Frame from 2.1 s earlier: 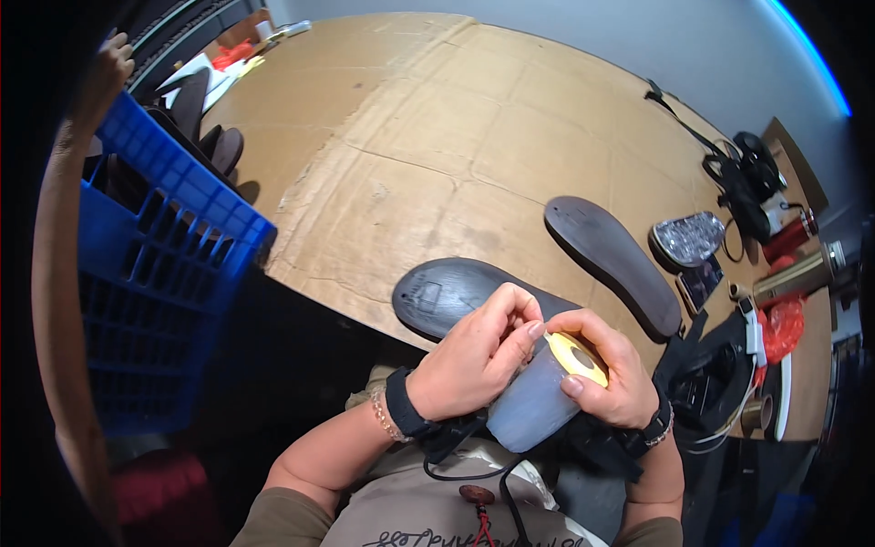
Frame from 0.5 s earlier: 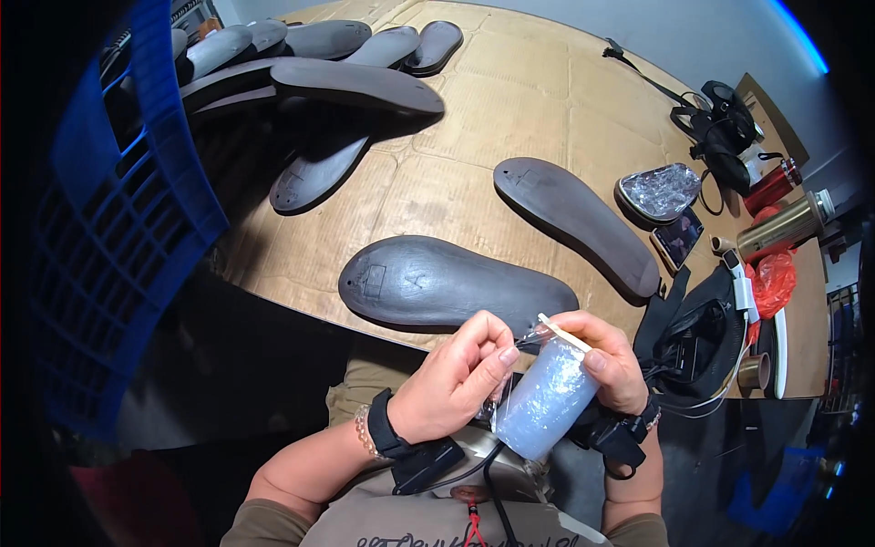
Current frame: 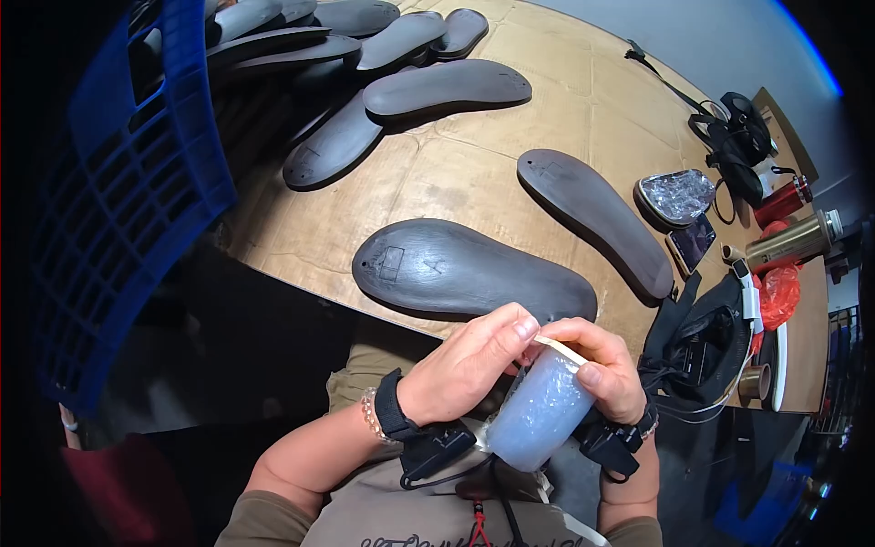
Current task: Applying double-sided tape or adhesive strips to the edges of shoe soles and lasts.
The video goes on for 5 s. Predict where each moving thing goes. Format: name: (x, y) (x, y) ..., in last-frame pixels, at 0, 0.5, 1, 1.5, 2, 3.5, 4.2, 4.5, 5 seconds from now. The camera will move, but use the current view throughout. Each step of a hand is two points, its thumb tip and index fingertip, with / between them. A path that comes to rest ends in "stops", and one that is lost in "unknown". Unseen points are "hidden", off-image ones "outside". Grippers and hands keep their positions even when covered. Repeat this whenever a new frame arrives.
yellow tape roll with clear film: (543, 406) (539, 406) (554, 407) (572, 412) (556, 415) (575, 425) (562, 410) (546, 414) (577, 427)
dark brown shoe sole: (472, 273) (472, 273) (472, 273) (471, 299) (472, 306) (441, 244) (520, 324) stops
left hand: (527, 322)/(535, 340) (530, 327)/(518, 346) (521, 306)/(502, 287) (485, 316)/(501, 273) (489, 342)/(506, 321) (405, 279)/(414, 231) (481, 339)/(526, 304) (517, 365)/(532, 330) (522, 337)/(513, 334)
right hand: (577, 370)/(534, 338) (576, 372)/(533, 333) (581, 372)/(556, 339) (621, 385)/(579, 344) (601, 398)/(573, 346) (634, 405)/(589, 358) (611, 392)/(580, 338) (597, 401)/(564, 343) (601, 426)/(591, 356)

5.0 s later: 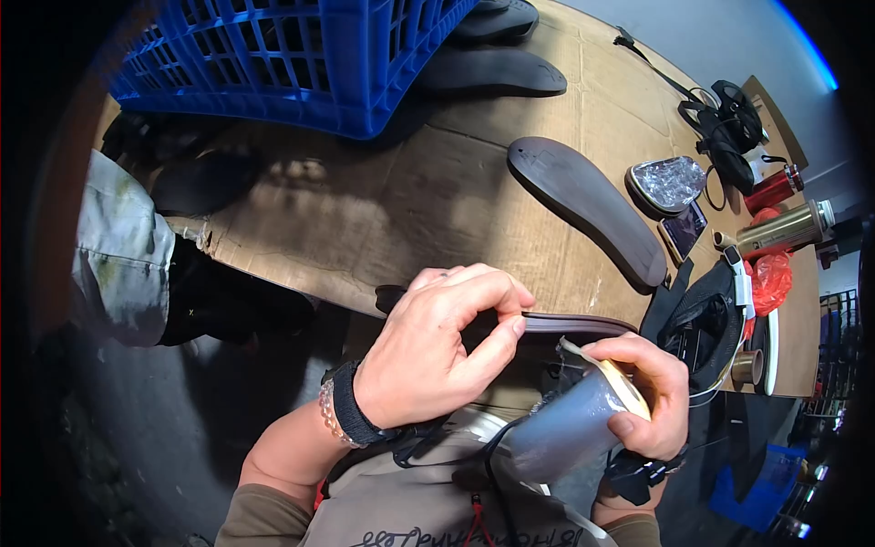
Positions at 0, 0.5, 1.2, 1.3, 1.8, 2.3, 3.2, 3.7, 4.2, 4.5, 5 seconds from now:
yellow tape roll with clear film: (577, 421) (565, 426) (612, 402) (615, 399) (622, 381) (621, 382) (615, 386) stops
dark brown shoe sole: (517, 323) (511, 327) (509, 315) (510, 318) (509, 317) (510, 319) (510, 318) (508, 313) stops
left hand: (519, 333)/(509, 331) (540, 356)/(535, 343) (533, 335)/(520, 331) (533, 336)/(520, 332) (533, 336)/(521, 338) (536, 345)/(522, 345) (536, 337)/(525, 334) (541, 329)/(526, 322) (542, 329)/(525, 324) (543, 329)/(527, 324) (529, 326)/(512, 313)
right hand: (601, 420)/(588, 349) (600, 416)/(571, 352) (607, 428)/(594, 350) (609, 431)/(596, 353) (602, 407)/(600, 345) (600, 398)/(602, 347) (598, 384)/(600, 341) (597, 375)/(599, 333) (597, 373)/(599, 331) stops

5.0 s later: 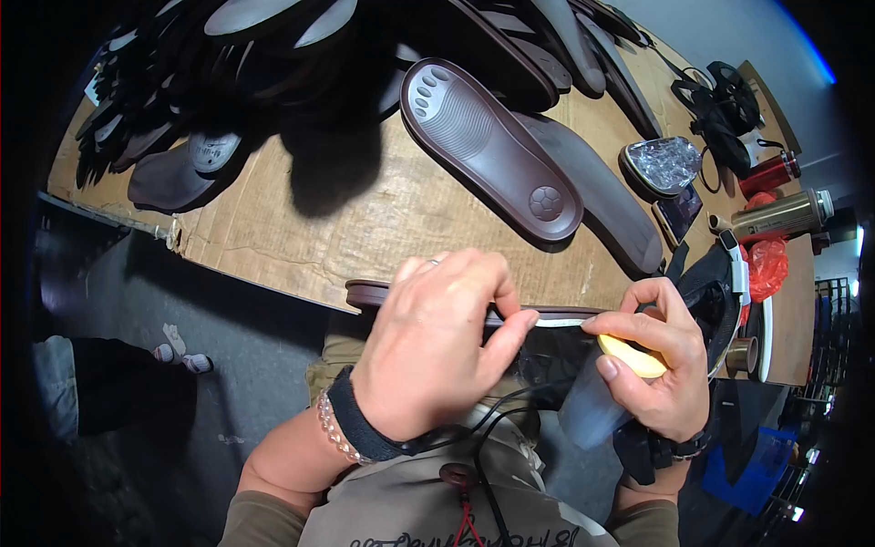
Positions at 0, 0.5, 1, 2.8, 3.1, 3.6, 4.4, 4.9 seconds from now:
yellow tape roll with clear film: (607, 386) (615, 377) (634, 369) (629, 378) (634, 383) (626, 380) (625, 359) (646, 374)
dark brown shoe sole: (489, 310) (493, 312) (500, 322) (505, 322) (511, 333) (512, 335) (512, 323) (498, 321)
left hand: (519, 322)/(501, 308) (505, 347)/(559, 325) (501, 356)/(556, 338) (516, 361)/(584, 334) (516, 366)/(581, 347) (511, 368)/(580, 350) (515, 349)/(590, 330) (487, 356)/(561, 344)
right hand: (597, 367)/(596, 323) (596, 371)/(608, 319) (610, 368)/(635, 309) (608, 372)/(613, 338) (620, 364)/(642, 340) (616, 357)/(637, 348) (615, 334)/(634, 328) (609, 387)/(661, 309)

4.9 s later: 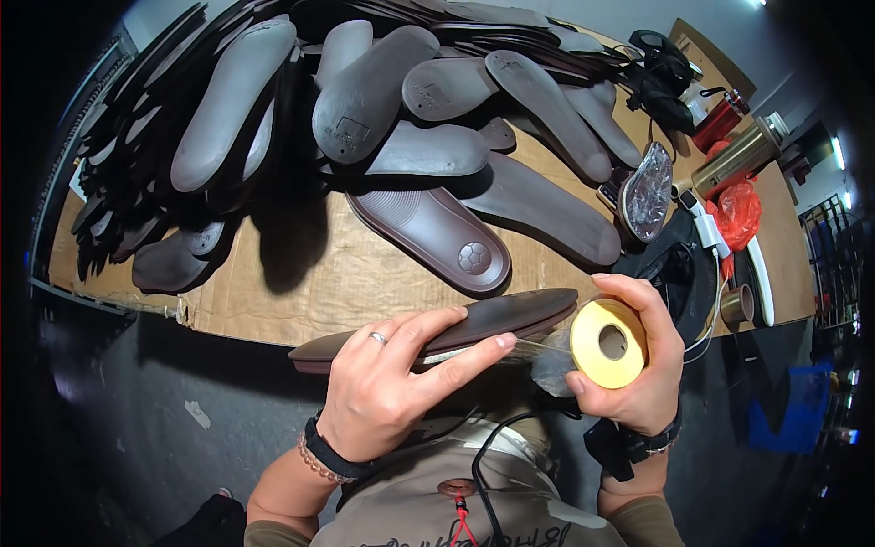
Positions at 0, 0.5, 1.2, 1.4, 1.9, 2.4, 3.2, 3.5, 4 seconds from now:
yellow tape roll with clear film: (597, 349) (597, 339) (596, 331) (637, 323) (677, 293) (672, 303) (621, 312) (592, 321) (608, 311)
dark brown shoe sole: (444, 331) (439, 330) (449, 324) (480, 310) (538, 288) (513, 311) (520, 345) (514, 353) (507, 344)
left hand: (445, 363)/(502, 339) (445, 364)/(499, 340) (452, 358)/(501, 338) (479, 360)/(519, 340) (480, 328)/(527, 268) (499, 385)/(532, 265) (500, 445)/(514, 330) (522, 410)/(521, 290) (524, 406)/(514, 280)
right hand: (565, 369)/(596, 284) (573, 320)/(604, 288) (574, 311)/(601, 281) (617, 304)/(640, 257) (659, 263)/(676, 224) (649, 274)/(664, 237) (586, 328)/(586, 265) (556, 335)/(558, 278) (573, 362)/(592, 251)

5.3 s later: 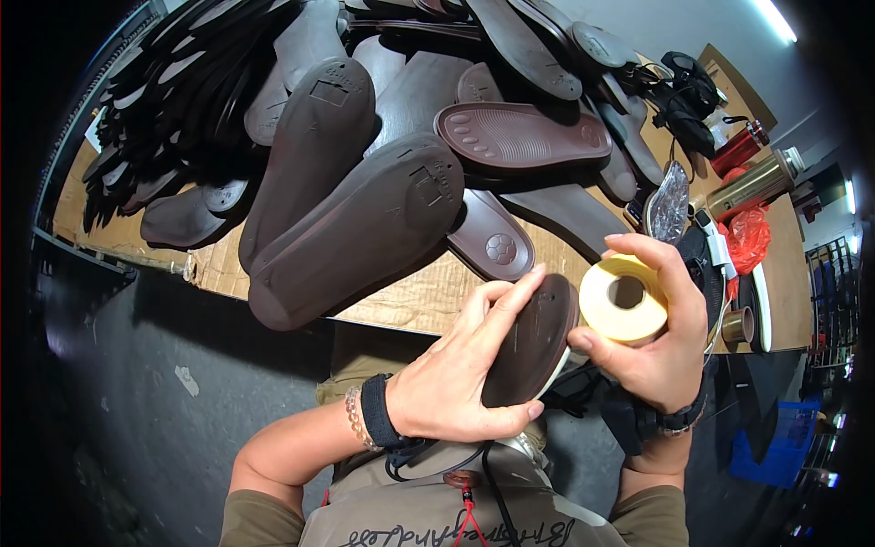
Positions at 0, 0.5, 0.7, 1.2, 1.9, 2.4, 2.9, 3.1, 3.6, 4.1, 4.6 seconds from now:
yellow tape roll with clear film: (622, 304) (632, 302) (626, 299) (643, 302) (641, 342) (706, 369) (734, 369) (714, 331) (671, 356) (697, 415) (575, 435)
dark brown shoe sole: (529, 345) (531, 361) (531, 362) (532, 364) (538, 421) (516, 359) (505, 364) (503, 369) (501, 376) (540, 380) (514, 315)
left hand: (536, 411)/(536, 264) (540, 420)/(545, 298) (539, 418)/(544, 301) (540, 419)/(544, 303) (530, 486)/(570, 348) (542, 480)/(622, 342) (552, 474)/(604, 333) (548, 475)/(610, 341) (538, 486)/(598, 377) (572, 491)/(635, 426) (514, 465)/(518, 413)
right hand: (570, 336)/(614, 244) (586, 335)/(645, 229) (581, 329)/(634, 233) (584, 331)/(656, 244) (588, 418)/(653, 259) (589, 495)/(752, 257) (638, 476)/(792, 263) (608, 430)/(776, 223) (585, 431)/(716, 255) (591, 464)/(733, 338) (509, 461)/(591, 393)

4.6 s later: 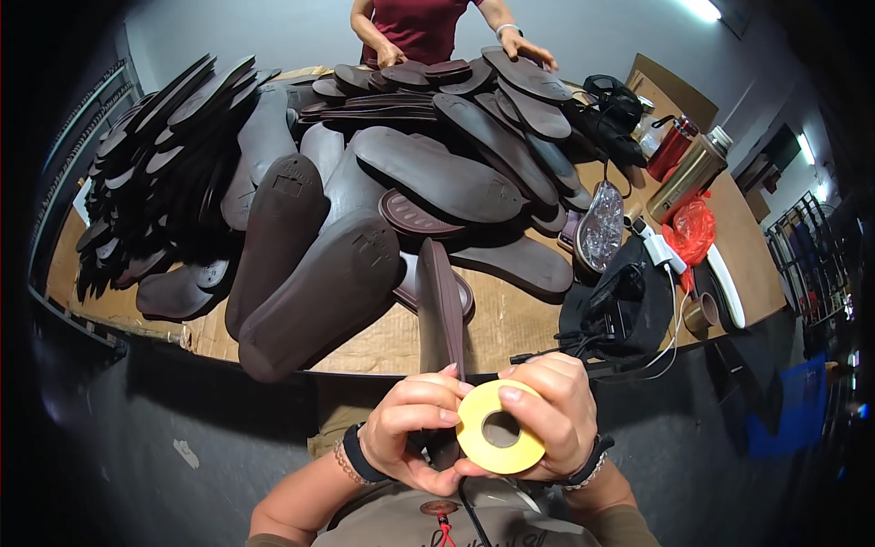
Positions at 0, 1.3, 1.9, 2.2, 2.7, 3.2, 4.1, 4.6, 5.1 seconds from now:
yellow tape roll with clear film: (502, 428) (553, 420) (564, 414) (570, 409) (552, 403) (467, 417) (466, 422) (476, 421) (481, 421)
dark brown shoe sole: (440, 342) (462, 344) (469, 345) (473, 343) (464, 340) (427, 326) (422, 324) (427, 322) (431, 324)
dark brown shoe sole: (509, 260) (509, 260) (509, 260) (509, 260) (509, 260) (509, 260) (538, 273) (543, 281) (554, 288)
left hand: (471, 471)/(452, 417) (504, 469)/(511, 364) (528, 453)/(524, 366) (527, 454)/(519, 349) (500, 457)/(496, 342) (463, 464)/(454, 394) (461, 469)/(455, 402) (469, 466)/(465, 404) (476, 470)/(466, 407)
right hand: (456, 461)/(499, 387) (523, 481)/(576, 393) (532, 469)/(588, 386) (535, 462)/(591, 381) (511, 462)/(570, 374) (462, 490)/(464, 379) (584, 332)/(606, 262) (576, 347)/(616, 288) (580, 359)/(622, 302)

